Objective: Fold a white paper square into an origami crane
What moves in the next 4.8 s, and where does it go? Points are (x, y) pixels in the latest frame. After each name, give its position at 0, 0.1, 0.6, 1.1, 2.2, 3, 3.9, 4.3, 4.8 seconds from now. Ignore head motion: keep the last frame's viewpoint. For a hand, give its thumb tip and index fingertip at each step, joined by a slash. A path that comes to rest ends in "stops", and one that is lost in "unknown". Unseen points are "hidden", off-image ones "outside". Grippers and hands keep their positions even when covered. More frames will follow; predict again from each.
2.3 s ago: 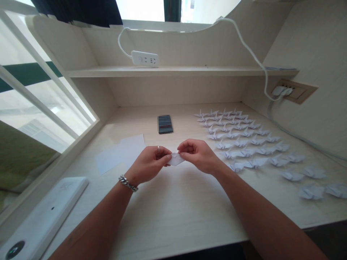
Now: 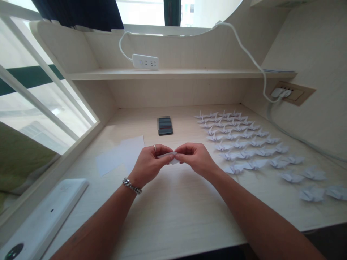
left hand: (176, 156)/(174, 155) (175, 156)/(174, 155) (173, 156)/(174, 156) (173, 156)/(174, 153) (173, 153)/(173, 149) (171, 151)/(168, 149) (175, 154)/(174, 158) (174, 155)/(174, 158) (170, 151)/(168, 154)
right hand: (175, 156)/(174, 154) (175, 156)/(174, 154) (175, 155)/(174, 153) (175, 155)/(173, 154) (175, 155)/(173, 155) (179, 148)/(176, 151) (177, 155)/(176, 158) (177, 156)/(176, 160) (182, 151)/(181, 154)

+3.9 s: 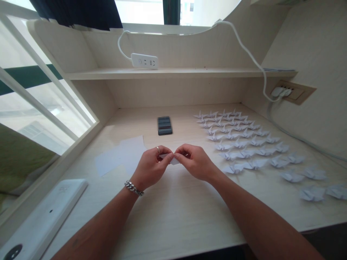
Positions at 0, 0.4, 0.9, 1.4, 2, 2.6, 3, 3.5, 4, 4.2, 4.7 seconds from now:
folded white origami paper: (174, 160) (174, 161) (172, 155) (175, 165) (175, 162) (173, 165) (173, 153) (173, 158) (173, 151) (172, 152) (171, 155)
left hand: (174, 154)/(174, 158) (174, 155)/(174, 158) (169, 151)/(168, 154) (174, 160)/(174, 165) (173, 157)/(172, 161) (173, 159)/(172, 163) (175, 157)/(171, 156) (176, 155)/(176, 154) (176, 157)/(174, 156) (176, 157)/(173, 151) (177, 159)/(172, 149)
right hand: (176, 155)/(175, 158) (177, 156)/(175, 160) (182, 151)/(181, 154) (179, 159)/(178, 163) (180, 157)/(178, 162) (176, 161)/(175, 164) (177, 152)/(177, 157) (174, 156)/(176, 161) (176, 150)/(177, 150) (175, 151)/(177, 151) (174, 154)/(174, 152)

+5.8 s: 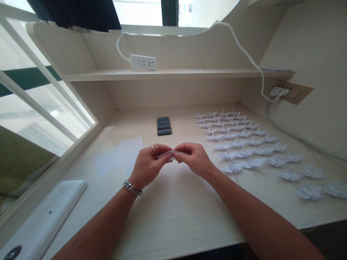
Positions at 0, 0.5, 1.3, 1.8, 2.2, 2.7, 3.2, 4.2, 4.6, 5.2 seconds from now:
left hand: (175, 155)/(172, 153) (175, 155)/(173, 153) (174, 156)/(174, 157) (173, 157)/(173, 157) (173, 155)/(173, 153) (174, 156)/(170, 153) (173, 153)/(171, 151) (173, 153)/(172, 157) (173, 155)/(174, 157) (174, 157)/(174, 162)

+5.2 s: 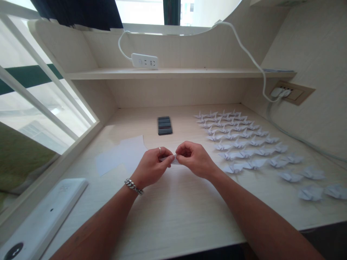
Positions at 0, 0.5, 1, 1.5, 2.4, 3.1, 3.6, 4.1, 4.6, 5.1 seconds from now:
left hand: (174, 157)/(174, 161) (173, 156)/(173, 161) (171, 158)/(173, 162) (170, 159)/(174, 160) (171, 158)/(172, 162) (171, 155)/(171, 159) (168, 155)/(170, 156) (174, 159)/(174, 158) (174, 159)/(173, 163) (176, 154)/(174, 154)
right hand: (177, 157)/(176, 155) (176, 156)/(176, 153) (178, 156)/(179, 155) (179, 157)/(179, 155) (179, 156)/(178, 154) (184, 154)/(181, 151) (179, 151)/(182, 147) (176, 155)/(177, 152) (175, 157)/(175, 159) (175, 155)/(174, 156)

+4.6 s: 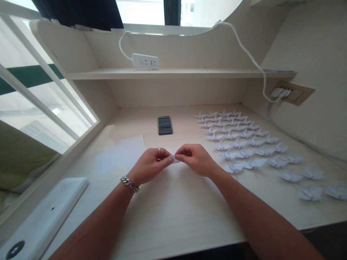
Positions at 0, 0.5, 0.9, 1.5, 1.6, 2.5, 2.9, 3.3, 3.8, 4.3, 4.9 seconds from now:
left hand: (174, 159)/(174, 162) (176, 154)/(174, 154) (176, 156)/(174, 155) (173, 156)/(173, 156) (174, 156)/(173, 156) (175, 155)/(171, 152) (175, 156)/(171, 149) (173, 153)/(169, 151) (174, 155)/(170, 152) (172, 151)/(172, 148) (173, 155)/(173, 158)
right hand: (176, 157)/(175, 159) (175, 155)/(174, 156) (174, 156)/(174, 154) (175, 152)/(174, 153) (175, 154)/(174, 153) (176, 154)/(173, 153) (177, 153)/(174, 156) (177, 149)/(174, 155) (175, 155)/(174, 159) (176, 153)/(175, 158) (178, 157)/(175, 160)

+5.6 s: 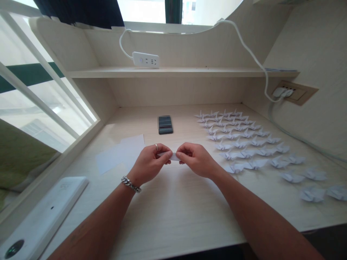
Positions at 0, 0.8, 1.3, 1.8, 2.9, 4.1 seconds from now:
folded white origami paper: (174, 157) (173, 164) (174, 163) (174, 163) (173, 148) (173, 150)
left hand: (173, 153)/(173, 157) (170, 160)/(170, 164) (168, 161)/(169, 165) (174, 159)/(173, 165) (173, 150)/(171, 153) (175, 151)/(170, 149)
right hand: (178, 154)/(177, 158) (179, 160)/(178, 163) (180, 159)/(179, 163) (175, 159)/(175, 162) (177, 149)/(178, 149) (175, 152)/(174, 152)

